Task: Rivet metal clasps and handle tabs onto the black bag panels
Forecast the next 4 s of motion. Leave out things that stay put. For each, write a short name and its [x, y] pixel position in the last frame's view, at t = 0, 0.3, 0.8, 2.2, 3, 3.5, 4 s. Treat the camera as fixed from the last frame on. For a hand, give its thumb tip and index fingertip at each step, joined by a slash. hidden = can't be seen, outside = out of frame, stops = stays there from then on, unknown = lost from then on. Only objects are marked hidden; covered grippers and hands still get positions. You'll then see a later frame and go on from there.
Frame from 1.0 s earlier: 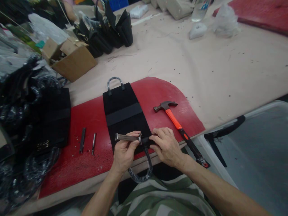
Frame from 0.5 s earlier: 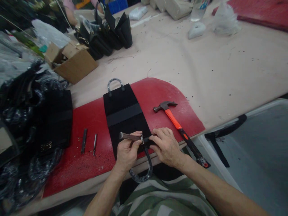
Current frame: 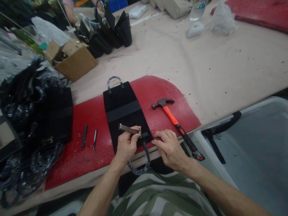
claw hammer with orange and black handle: [176, 124] [176, 124] [176, 124] [179, 132] [190, 155] [192, 129] [174, 117]
two-pronged steel punch: [130, 130] [130, 132] [131, 132] [135, 139] [137, 141] stops
left hand: [137, 133]/[140, 130] [138, 134]/[140, 131] [138, 133]/[141, 130] [143, 136]/[146, 132] [144, 136]/[146, 136] stops
right hand: [158, 145]/[151, 143] [155, 145]/[146, 141] [154, 149]/[147, 142] [171, 126]/[172, 130] [195, 160]/[203, 171] [179, 133]/[189, 142] [149, 136]/[147, 124]

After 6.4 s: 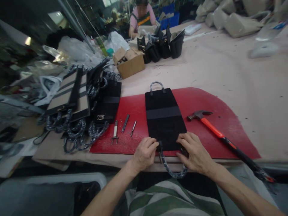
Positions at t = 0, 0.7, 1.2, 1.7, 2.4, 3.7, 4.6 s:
claw hammer with orange and black handle: [223, 138] [223, 138] [223, 138] [223, 138] [223, 138] [222, 139] [229, 160]
dark flat chisel punch: [126, 123] [126, 119] [125, 121] [157, 133] [161, 138] [160, 136] [164, 137]
left hand: [154, 148]/[159, 144] [126, 123]/[125, 123] [128, 123]/[125, 125] [161, 136]/[160, 134] [162, 140]/[165, 139] [163, 139]/[165, 138] [164, 141]/[168, 139]
right hand: [179, 150]/[177, 144] [174, 147]/[174, 142] [173, 150]/[174, 143] [174, 151]/[173, 143] [174, 151]/[174, 143] [219, 141]/[219, 137] [217, 153]/[224, 163]

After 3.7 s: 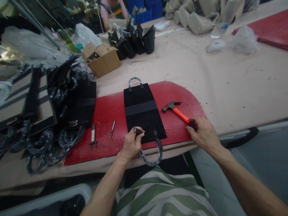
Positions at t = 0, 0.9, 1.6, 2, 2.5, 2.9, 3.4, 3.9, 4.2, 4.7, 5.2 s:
claw hammer with orange and black handle: [191, 124] [189, 140] [187, 142] [191, 130] [187, 128] [187, 128] [187, 128] [187, 128] [188, 128] [188, 136] [199, 134]
dark flat chisel punch: [138, 131] [141, 132] [142, 132] [141, 134] [137, 134] [134, 133] [140, 132] [145, 131] stops
right hand: [188, 126]/[189, 121] [178, 136]/[185, 143] [180, 136]/[184, 143] [181, 126]/[183, 130] [152, 140]/[152, 129] [152, 140]/[152, 129] [152, 140]/[152, 129] [154, 139]/[154, 128] [181, 127]/[182, 123] [177, 127]/[181, 129] [181, 130]/[190, 138]

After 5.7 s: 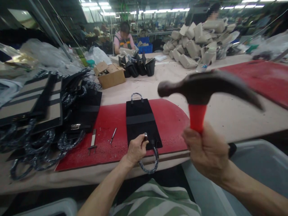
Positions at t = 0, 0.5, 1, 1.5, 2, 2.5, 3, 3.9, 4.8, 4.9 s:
claw hammer with orange and black handle: [198, 135] [178, 141] [174, 140] [174, 140] [174, 140] [174, 140] [174, 140] [177, 145] [180, 149] [186, 140]
dark flat chisel punch: [145, 136] [146, 137] [145, 143] [108, 129] [108, 128] [106, 134] stops
thin round steel punch: [113, 136] [113, 136] [113, 136] [113, 136] [113, 136] [129, 137] [139, 135] [144, 137] [146, 142] [145, 139]
left hand: [146, 142]/[148, 140] [146, 142]/[148, 140] [145, 142]/[146, 141] [110, 133]/[109, 133] [112, 133]/[112, 134] [129, 132]/[125, 129] [142, 134]/[139, 134] [144, 139]/[147, 141] [144, 142]/[147, 142] [145, 142]/[148, 142]
right hand: [181, 134]/[184, 141] [171, 134]/[172, 139] [149, 148]/[147, 136] [149, 148]/[148, 136] [149, 146]/[147, 135] [149, 148]/[147, 136] [149, 148]/[148, 136] [169, 141]/[170, 141] [171, 142]/[176, 149] [176, 140]/[179, 148]

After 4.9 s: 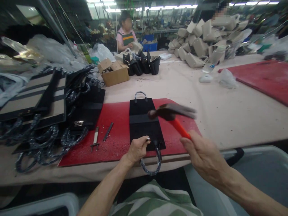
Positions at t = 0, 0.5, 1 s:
claw hammer with orange and black handle: [191, 143] [183, 138] [177, 133]

